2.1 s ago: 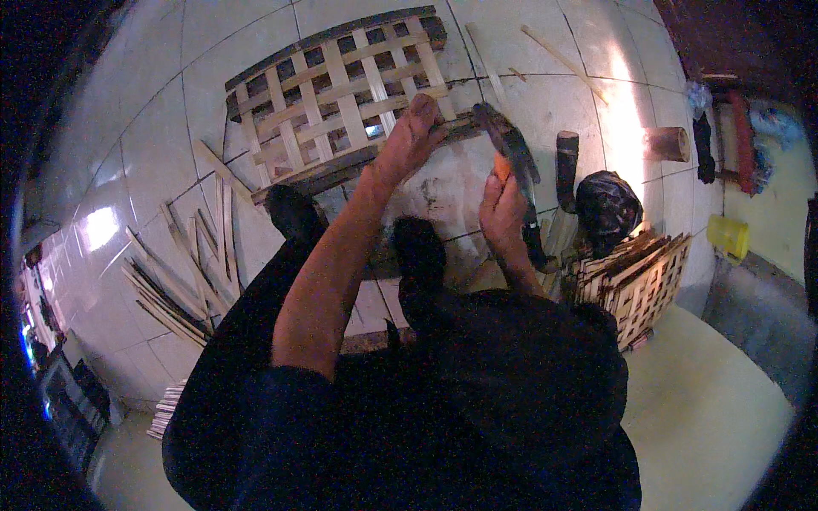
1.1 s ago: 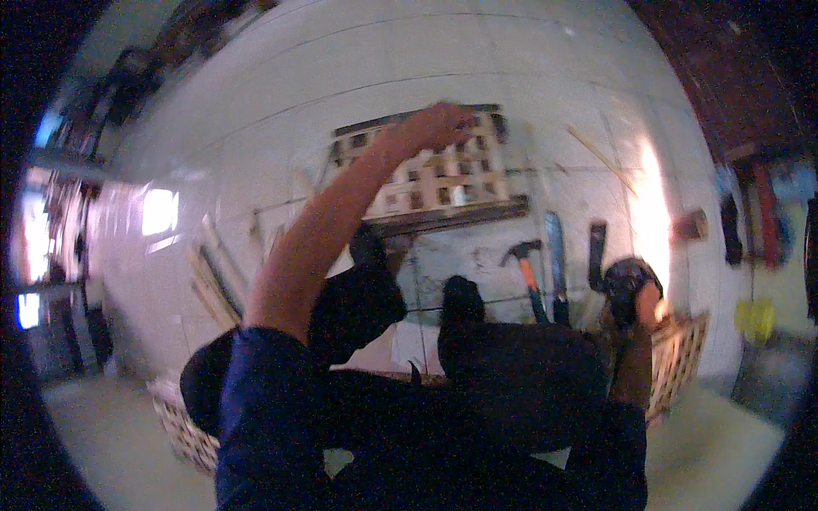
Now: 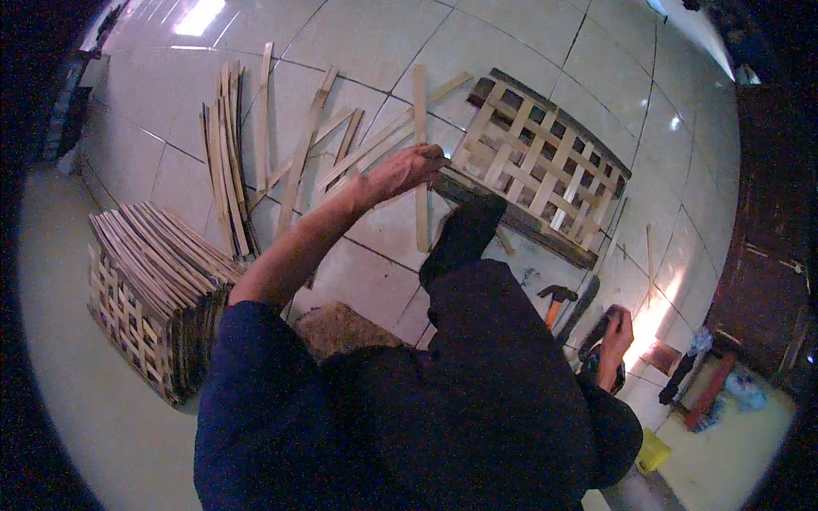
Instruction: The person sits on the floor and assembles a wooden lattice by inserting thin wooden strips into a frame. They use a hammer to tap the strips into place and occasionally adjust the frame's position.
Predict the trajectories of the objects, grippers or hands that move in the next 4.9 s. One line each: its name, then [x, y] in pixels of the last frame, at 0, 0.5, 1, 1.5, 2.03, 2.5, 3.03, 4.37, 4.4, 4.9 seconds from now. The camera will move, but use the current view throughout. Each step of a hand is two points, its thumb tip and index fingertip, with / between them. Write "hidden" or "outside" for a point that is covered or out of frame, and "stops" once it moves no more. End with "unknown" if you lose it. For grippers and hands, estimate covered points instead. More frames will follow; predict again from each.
claw hammer with orange and black handle: [553, 310] hidden hidden hidden [552, 309] [585, 283] [521, 217] [492, 204] [492, 204] [485, 194]
left hand: [438, 179]/[448, 169] [433, 174]/[450, 159] [482, 221]/[490, 193] [479, 216]/[479, 202] [441, 177]/[439, 173] [443, 177]/[443, 169] [448, 179]/[447, 171] [438, 170]/[438, 158] [435, 167]/[434, 154] [439, 163]/[444, 161]
right hand: [617, 313]/[619, 307] [510, 195]/[511, 185] [486, 203]/[488, 199] [508, 231]/[506, 222] [542, 312]/[555, 306] [575, 293]/[573, 283] [518, 238]/[520, 229] [489, 218]/[493, 221] [489, 218]/[493, 220] [485, 207]/[489, 207]

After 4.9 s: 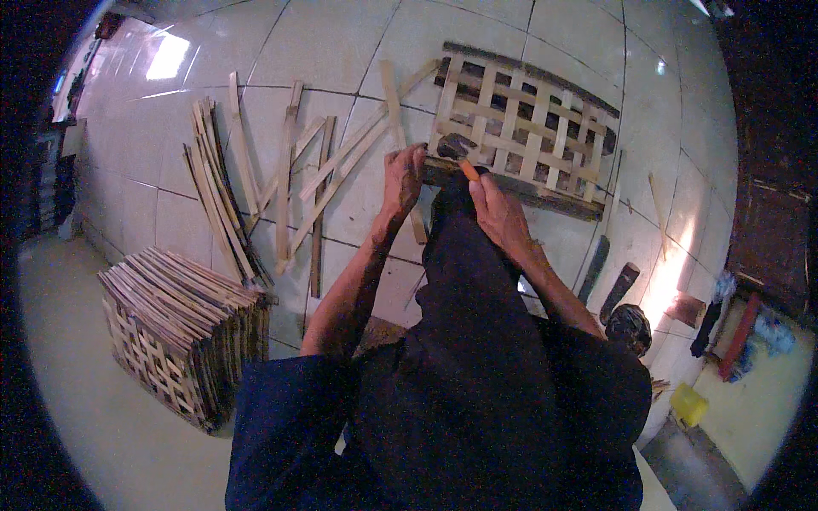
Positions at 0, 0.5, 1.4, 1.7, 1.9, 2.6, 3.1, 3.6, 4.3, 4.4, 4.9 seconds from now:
claw hammer with orange and black handle: [469, 171] [469, 163] [465, 173] [571, 252] [574, 276] [572, 274] [572, 274] [572, 274] [570, 272] [571, 271] [557, 240]
left hand: [420, 148]/[425, 146] [418, 149]/[423, 147] [414, 151]/[416, 143] [421, 144]/[415, 126] [498, 168]/[504, 148] [489, 183]/[506, 170] [530, 220]/[527, 220] [525, 212]/[521, 212] [529, 188]/[531, 181] [526, 190]/[529, 183] [526, 198]/[534, 191]
right hand: [473, 184]/[478, 182] [471, 188]/[474, 173] [472, 192]/[480, 185] [564, 261]/[569, 258] [565, 286]/[570, 286] [509, 267]/[515, 264] [530, 225]/[537, 217] [529, 235]/[534, 227] [562, 291]/[573, 284] [556, 287]/[565, 281] [553, 250]/[555, 240]

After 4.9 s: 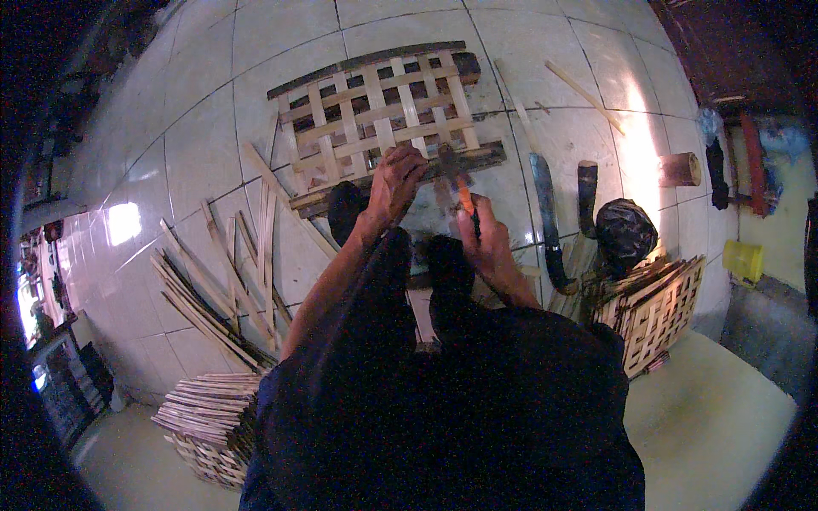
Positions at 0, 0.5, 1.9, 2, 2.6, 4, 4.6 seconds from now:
claw hammer with orange and black handle: [465, 199] [471, 198] [477, 205] [449, 176] [517, 205] stops
left hand: [421, 178]/[425, 166] [424, 178]/[425, 167] [411, 175]/[410, 161] [410, 174]/[409, 161] [419, 167]/[419, 152] [351, 185]/[350, 181] [373, 196]/[373, 186]
right hand: [464, 211]/[467, 199] [463, 213]/[465, 213] [457, 201]/[457, 196] [450, 193]/[451, 187] [515, 217]/[523, 216] [430, 237]/[430, 229] [402, 242]/[401, 230]

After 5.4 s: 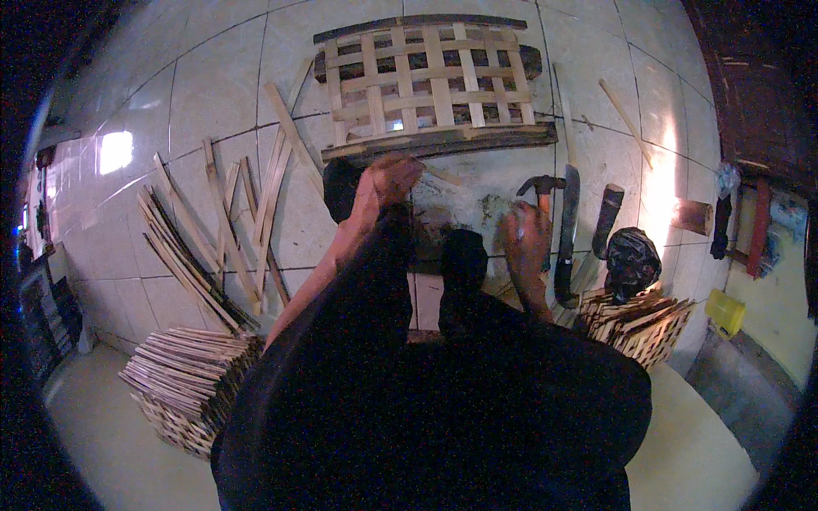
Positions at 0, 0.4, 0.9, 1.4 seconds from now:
claw hammer with orange and black handle: [544, 206] [545, 208] [542, 204] [459, 187]
left hand: [411, 177]/[416, 166] [402, 142]/[400, 132] [410, 141]/[408, 134] [414, 149]/[413, 144]
right hand: [508, 217]/[520, 202] [541, 239]/[553, 225] [535, 233]/[534, 227] [463, 210]/[466, 199]

